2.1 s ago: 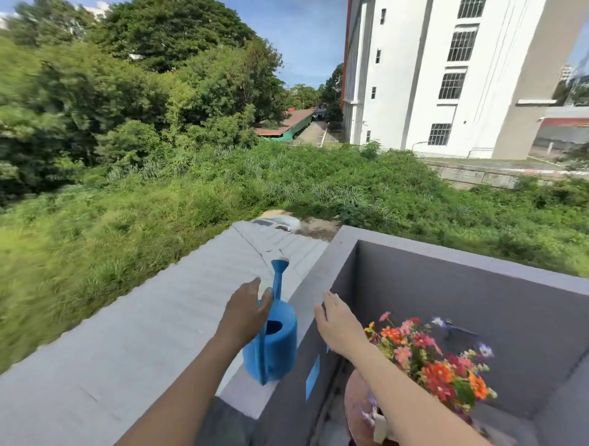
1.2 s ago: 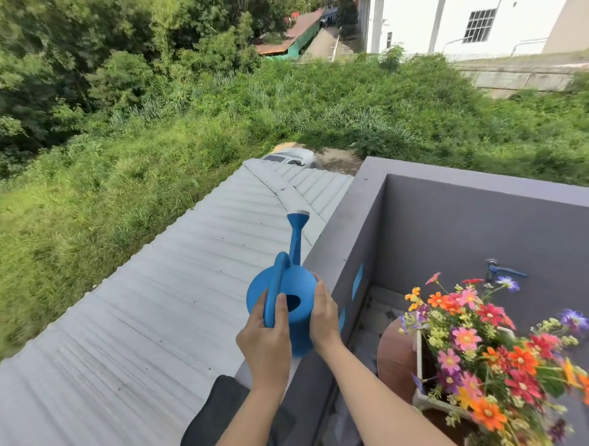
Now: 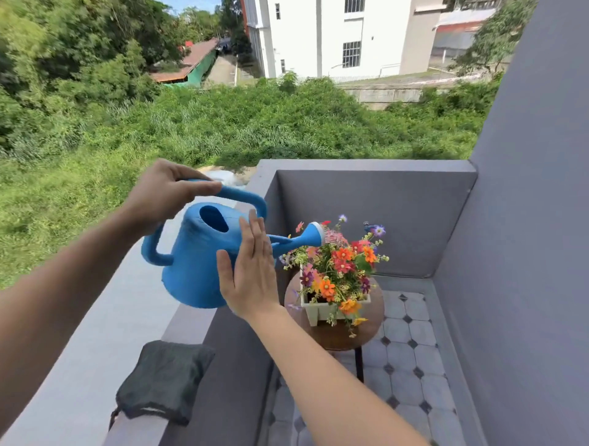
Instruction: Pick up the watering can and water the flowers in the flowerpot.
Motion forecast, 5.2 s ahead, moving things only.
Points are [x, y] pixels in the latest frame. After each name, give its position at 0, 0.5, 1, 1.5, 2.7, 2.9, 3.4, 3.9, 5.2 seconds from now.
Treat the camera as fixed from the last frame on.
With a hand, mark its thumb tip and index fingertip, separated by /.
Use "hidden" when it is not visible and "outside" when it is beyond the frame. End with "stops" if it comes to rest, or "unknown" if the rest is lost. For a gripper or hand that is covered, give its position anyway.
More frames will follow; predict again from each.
blue watering can: [208, 253] [193, 241] [186, 232] [206, 217] [195, 222] [195, 215] [176, 244] [189, 215] [179, 221]
left hand: [221, 183]/[219, 186] [237, 171]/[235, 169] [254, 160]/[250, 160] [266, 133]/[260, 137] [254, 139]/[248, 144] [248, 129]/[241, 134] [241, 161]/[235, 165] [244, 126]/[236, 131] [246, 132]/[238, 137]
right hand: [223, 246]/[242, 216] [214, 245]/[234, 210] [213, 237]/[235, 206] [241, 211]/[259, 184] [226, 214]/[252, 185] [223, 204]/[254, 172] [190, 257]/[219, 204] [201, 226]/[218, 171] [190, 226]/[218, 163]

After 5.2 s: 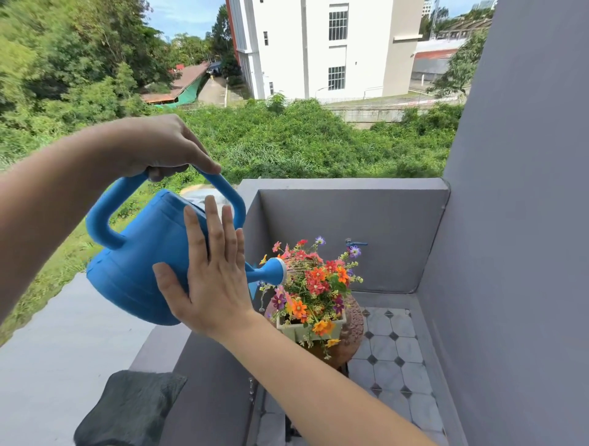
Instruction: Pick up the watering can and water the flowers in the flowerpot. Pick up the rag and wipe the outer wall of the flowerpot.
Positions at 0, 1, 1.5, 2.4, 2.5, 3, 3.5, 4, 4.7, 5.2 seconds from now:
blue watering can: [153, 256] [163, 272] [146, 266] [174, 281] [170, 285] [174, 304] [181, 304] [177, 296] stops
dark gray rag: [131, 408] [131, 408] [131, 408] [131, 408] [131, 408] [131, 408] [131, 408] [131, 408] [147, 384] [250, 353]
left hand: [218, 171]/[211, 175] [234, 183]/[228, 189] [193, 177]/[187, 182] [142, 230]/[143, 232] [142, 241]/[143, 241] [148, 290]/[145, 286] [159, 293]/[155, 293] [132, 375]/[121, 375] [141, 357]/[131, 374] [239, 327]/[233, 338]
right hand: [162, 261]/[189, 202] [163, 283]/[200, 220] [150, 271]/[170, 219] [165, 273]/[183, 240] [165, 275]/[187, 245] [171, 304]/[186, 276] [182, 306]/[192, 279] [178, 375]/[203, 346] [183, 351]/[199, 342] [305, 397]/[307, 410]

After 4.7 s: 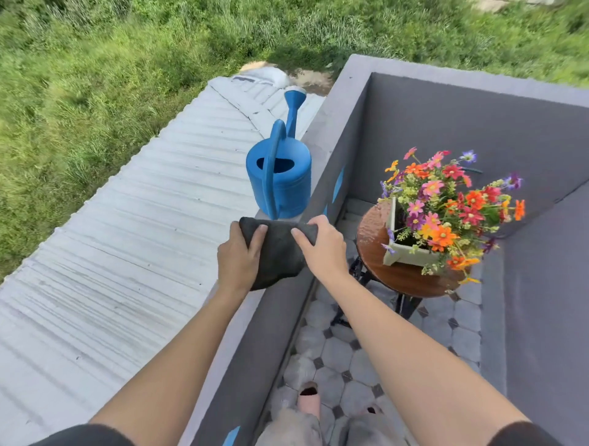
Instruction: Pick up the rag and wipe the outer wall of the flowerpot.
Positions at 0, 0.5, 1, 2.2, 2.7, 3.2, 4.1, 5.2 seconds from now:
dark gray rag: [276, 250] [369, 249] [389, 252] [419, 213] [423, 230] [427, 225] [426, 179] [425, 214]
pale square flowerpot with colorful flowers: [430, 227] [430, 227] [438, 227] [453, 200] [457, 197] [455, 197] [454, 196] [462, 196]
left hand: [260, 223]/[248, 235] [348, 220]/[338, 229] [370, 228]/[375, 230] [413, 229]/[407, 209] [413, 240]/[429, 225] [424, 236]/[433, 229] [407, 195]/[422, 177] [403, 211]/[406, 198]
right hand: [296, 228]/[308, 224] [405, 302]/[406, 314] [468, 239]/[459, 238] [452, 214]/[452, 208] [459, 211]/[456, 204] [459, 215]/[455, 204] [456, 210]/[454, 203] [469, 210]/[457, 215]

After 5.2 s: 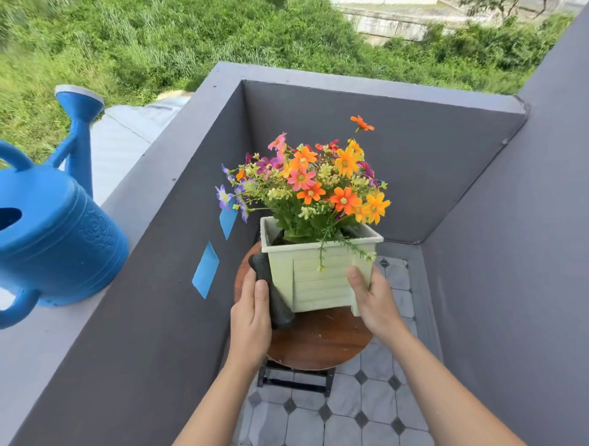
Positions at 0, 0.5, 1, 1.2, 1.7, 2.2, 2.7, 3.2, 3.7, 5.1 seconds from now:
dark gray rag: [273, 292] [286, 265] [264, 283] [257, 255] [264, 264] [296, 259] [299, 263] [286, 289] [275, 275] [297, 310]
pale square flowerpot with colorful flowers: [319, 257] [338, 255] [323, 260] [320, 263] [320, 253] [346, 258] [344, 257] [332, 267] [332, 265] [338, 262]
left hand: [261, 275]/[265, 254] [276, 252]/[279, 230] [261, 232]/[257, 230] [260, 227]/[252, 215] [268, 232]/[259, 228] [301, 245]/[287, 233] [305, 279]/[319, 254] [294, 287]/[282, 257] [265, 261]/[266, 250] [292, 316]/[307, 293]
right hand: [348, 263]/[340, 267] [371, 265]/[358, 274] [361, 263]/[346, 260] [366, 266]/[364, 256] [377, 254]/[378, 235] [362, 269]/[368, 259] [357, 273]/[363, 262] [349, 279]/[353, 269] [352, 281]/[351, 265] [363, 276]/[359, 264]

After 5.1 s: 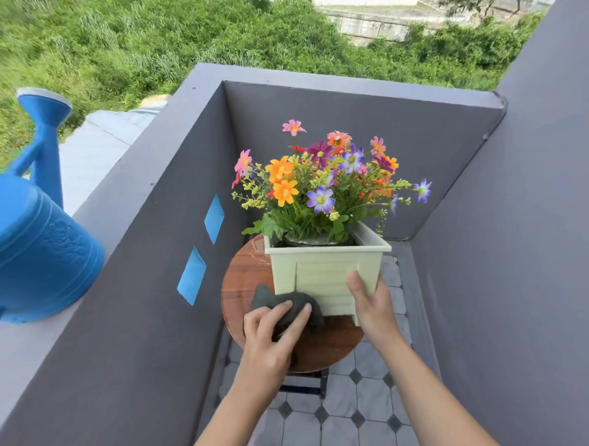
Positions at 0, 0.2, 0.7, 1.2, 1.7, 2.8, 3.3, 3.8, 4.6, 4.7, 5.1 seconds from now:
dark gray rag: [287, 308] [275, 296] [289, 257] [283, 255] [260, 265] [296, 269] [310, 266] [307, 261] [297, 311] [287, 304] [277, 300]
pale square flowerpot with colorful flowers: [326, 259] [323, 265] [333, 257] [332, 256] [328, 262] [342, 246] [347, 248] [341, 249] [335, 253] [337, 251] [336, 263]
left hand: [283, 314]/[296, 291] [263, 285]/[263, 253] [284, 262]/[288, 234] [274, 251]/[280, 226] [265, 241]/[258, 237] [299, 285]/[298, 252] [306, 284]/[322, 259] [286, 292]/[310, 252] [276, 323]/[297, 293] [277, 308]/[282, 274] [293, 294]/[288, 272]
right hand: [349, 271]/[346, 261] [349, 272]/[346, 266] [366, 267]/[364, 261] [361, 266]/[360, 264] [367, 256]/[366, 251] [350, 272]/[360, 256] [362, 270]/[360, 254] [357, 271]/[358, 259] [352, 273]/[352, 263] [354, 274]/[352, 262] [355, 290]/[353, 264]

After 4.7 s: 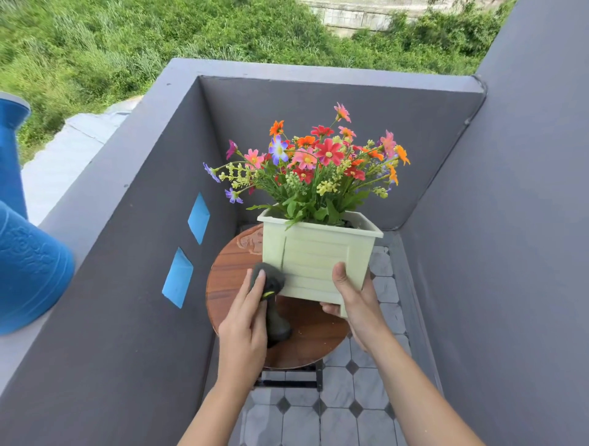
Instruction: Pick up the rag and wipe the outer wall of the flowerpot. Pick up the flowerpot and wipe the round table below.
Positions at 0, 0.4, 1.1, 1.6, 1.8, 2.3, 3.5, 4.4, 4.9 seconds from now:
dark gray rag: [271, 296] [259, 292] [261, 228] [276, 275] [280, 314] [295, 334] [247, 247] [296, 345] [363, 349]
pale square flowerpot with colorful flowers: [318, 239] [317, 251] [358, 167] [398, 153] [407, 148] [424, 158] [400, 156] [403, 158] [422, 154]
left hand: [261, 300]/[264, 266] [276, 285]/[269, 263] [283, 211]/[279, 211] [260, 278]/[271, 267] [299, 343]/[306, 321] [300, 359]/[321, 343] [263, 240]/[244, 225] [347, 376]/[302, 326] [373, 346]/[373, 318]
right hand: [335, 261]/[335, 250] [336, 277]/[337, 252] [395, 214]/[379, 189] [417, 187]/[410, 181] [424, 180]/[415, 183] [441, 183]/[431, 189] [414, 181]/[412, 179] [423, 182]/[422, 175] [441, 178]/[437, 171]

